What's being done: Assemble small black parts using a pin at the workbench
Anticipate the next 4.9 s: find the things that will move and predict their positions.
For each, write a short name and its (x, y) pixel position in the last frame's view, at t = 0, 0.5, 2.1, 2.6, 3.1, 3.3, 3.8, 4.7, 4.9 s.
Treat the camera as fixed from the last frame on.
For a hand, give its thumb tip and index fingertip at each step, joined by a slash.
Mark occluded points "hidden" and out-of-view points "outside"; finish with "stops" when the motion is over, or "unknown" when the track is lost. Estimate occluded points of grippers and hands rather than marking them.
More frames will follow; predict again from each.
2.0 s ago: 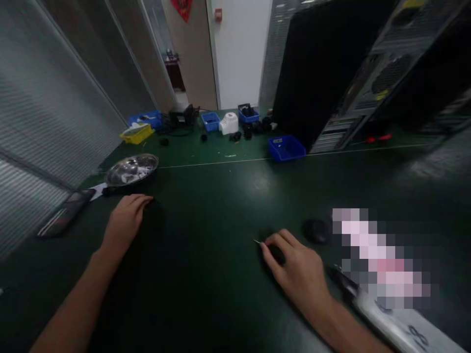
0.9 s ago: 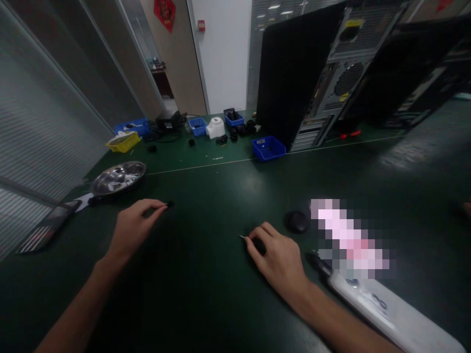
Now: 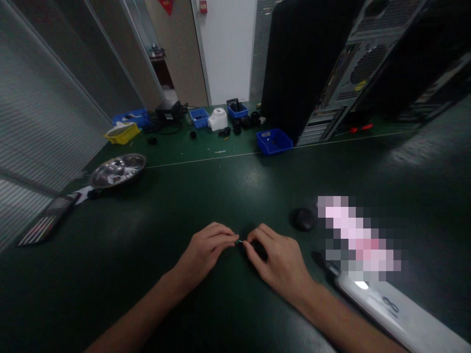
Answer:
small black part: (238, 243) (238, 241) (157, 199) (142, 200) hidden hidden hidden hidden hidden
small black part: hidden hidden hidden hidden hidden (141, 199) (138, 199) (232, 243) (233, 243)
left hand: (231, 242)/(242, 241) (233, 243)/(243, 238) (156, 203)/(157, 195) (138, 202)/(139, 196) (136, 206)/(142, 198) (136, 205)/(140, 197) (136, 204)/(139, 201) (229, 248)/(233, 249) (228, 249)/(234, 245)

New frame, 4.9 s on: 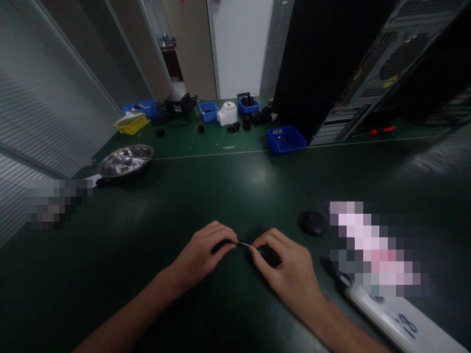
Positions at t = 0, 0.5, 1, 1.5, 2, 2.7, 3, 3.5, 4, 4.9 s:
black-handled pin tool: (266, 254) (265, 255) (266, 258) (271, 250) (278, 242) stops
small black part: (238, 242) (238, 246) (242, 251) hidden hidden (258, 246) (199, 208) (157, 192) (156, 192) hidden
left hand: (233, 248)/(240, 244) (235, 249)/(244, 246) (238, 256)/(249, 254) (236, 254)/(256, 236) (249, 256)/(262, 247) (253, 253)/(265, 249) (194, 214)/(200, 206) (155, 195)/(157, 191) (153, 196)/(156, 190) (153, 190)/(151, 190)
right hand: (255, 247)/(254, 252) (253, 250)/(253, 255) (253, 252)/(251, 256) (261, 242)/(260, 246) (267, 234)/(266, 238) stops

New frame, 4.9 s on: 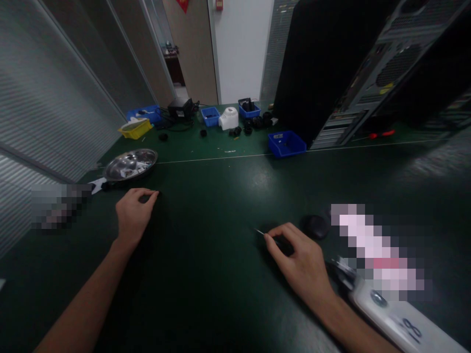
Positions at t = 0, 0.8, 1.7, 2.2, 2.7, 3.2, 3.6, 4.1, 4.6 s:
black-handled pin tool: (282, 244) (283, 245) (273, 252) (271, 257) (273, 255) stops
small black part: hidden (157, 194) (245, 245) (244, 252) (250, 248) (250, 243) (232, 227) (172, 196) (175, 199)
left hand: (157, 194)/(155, 193) (155, 194)/(153, 192) (243, 253)/(245, 254) (239, 254)/(250, 249) (241, 254)/(257, 240) (244, 250)/(255, 243) (224, 234)/(235, 224) (170, 200)/(173, 192) (172, 202)/(175, 196)
right hand: (269, 235)/(270, 241) (269, 236)/(269, 241) (263, 245)/(264, 251) (258, 253)/(259, 255) (262, 247)/(262, 251) (267, 241)/(269, 247) stops

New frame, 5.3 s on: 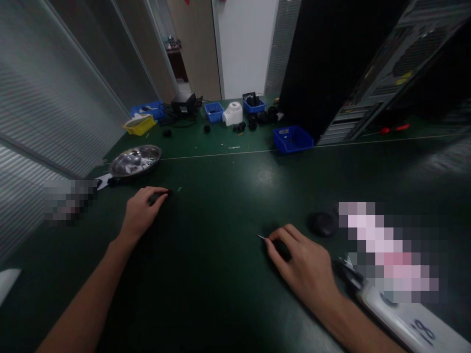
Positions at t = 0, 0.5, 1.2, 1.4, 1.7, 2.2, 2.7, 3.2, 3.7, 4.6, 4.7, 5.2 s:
black-handled pin tool: (279, 247) (279, 247) (279, 247) (279, 247) (278, 248) (279, 248) (278, 246) (278, 247) (278, 250) (271, 260) (273, 259) (276, 251)
small black part: hidden hidden hidden hidden hidden hidden (154, 193) (155, 196) (248, 246) (250, 255) (251, 254) (247, 242)
left hand: (166, 197)/(167, 192) (181, 191)/(181, 189) (181, 180)/(180, 181) (173, 182)/(175, 179) (174, 196)/(178, 189) (157, 188)/(156, 180) (150, 198)/(153, 191) (150, 198)/(149, 194) (244, 256)/(251, 256) (243, 256)/(255, 252) (242, 256)/(255, 249) (242, 256)/(259, 236)
right hand: (270, 241)/(271, 244) (271, 239)/(271, 244) (271, 240)/(271, 245) (271, 240)/(271, 245) (270, 239)/(271, 244) (271, 241)/(271, 245) (270, 240)/(271, 244) (270, 240)/(270, 244) (268, 242)/(269, 246) (260, 255)/(260, 257) (260, 254)/(260, 255) (268, 245)/(268, 250)

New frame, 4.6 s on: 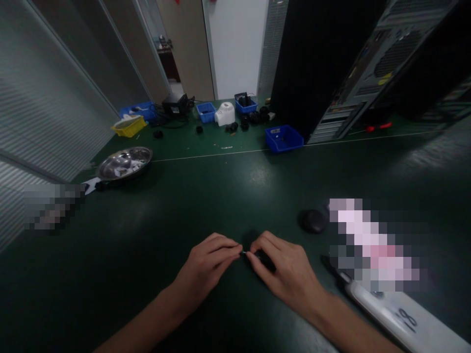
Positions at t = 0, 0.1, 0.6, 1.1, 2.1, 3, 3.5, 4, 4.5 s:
black-handled pin tool: (263, 259) (265, 258) (268, 250) stops
small black part: (242, 255) (243, 254) (239, 243) (236, 233) (134, 194) hidden hidden hidden hidden
small black part: hidden hidden hidden hidden hidden hidden (133, 195) (131, 197) (241, 245)
left hand: (235, 257)/(248, 252) (234, 257)/(247, 249) (235, 257)/(252, 236) (225, 239)/(238, 230) (131, 197)/(132, 192) (129, 201)/(133, 191) (130, 200)/(133, 194) (128, 200)/(129, 196) (231, 245)/(237, 244)
right hand: (252, 255)/(252, 256) (253, 254)/(252, 255) (260, 244)/(261, 249) stops

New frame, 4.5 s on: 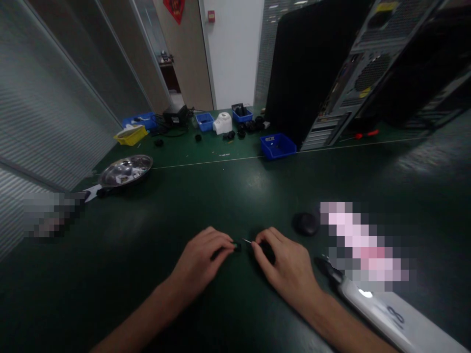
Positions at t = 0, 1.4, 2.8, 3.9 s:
small black part: (237, 247) (242, 245) (137, 205) hidden
left hand: (227, 247)/(233, 246) (233, 257)/(251, 237) (135, 210)/(138, 203) (133, 209)/(134, 207)

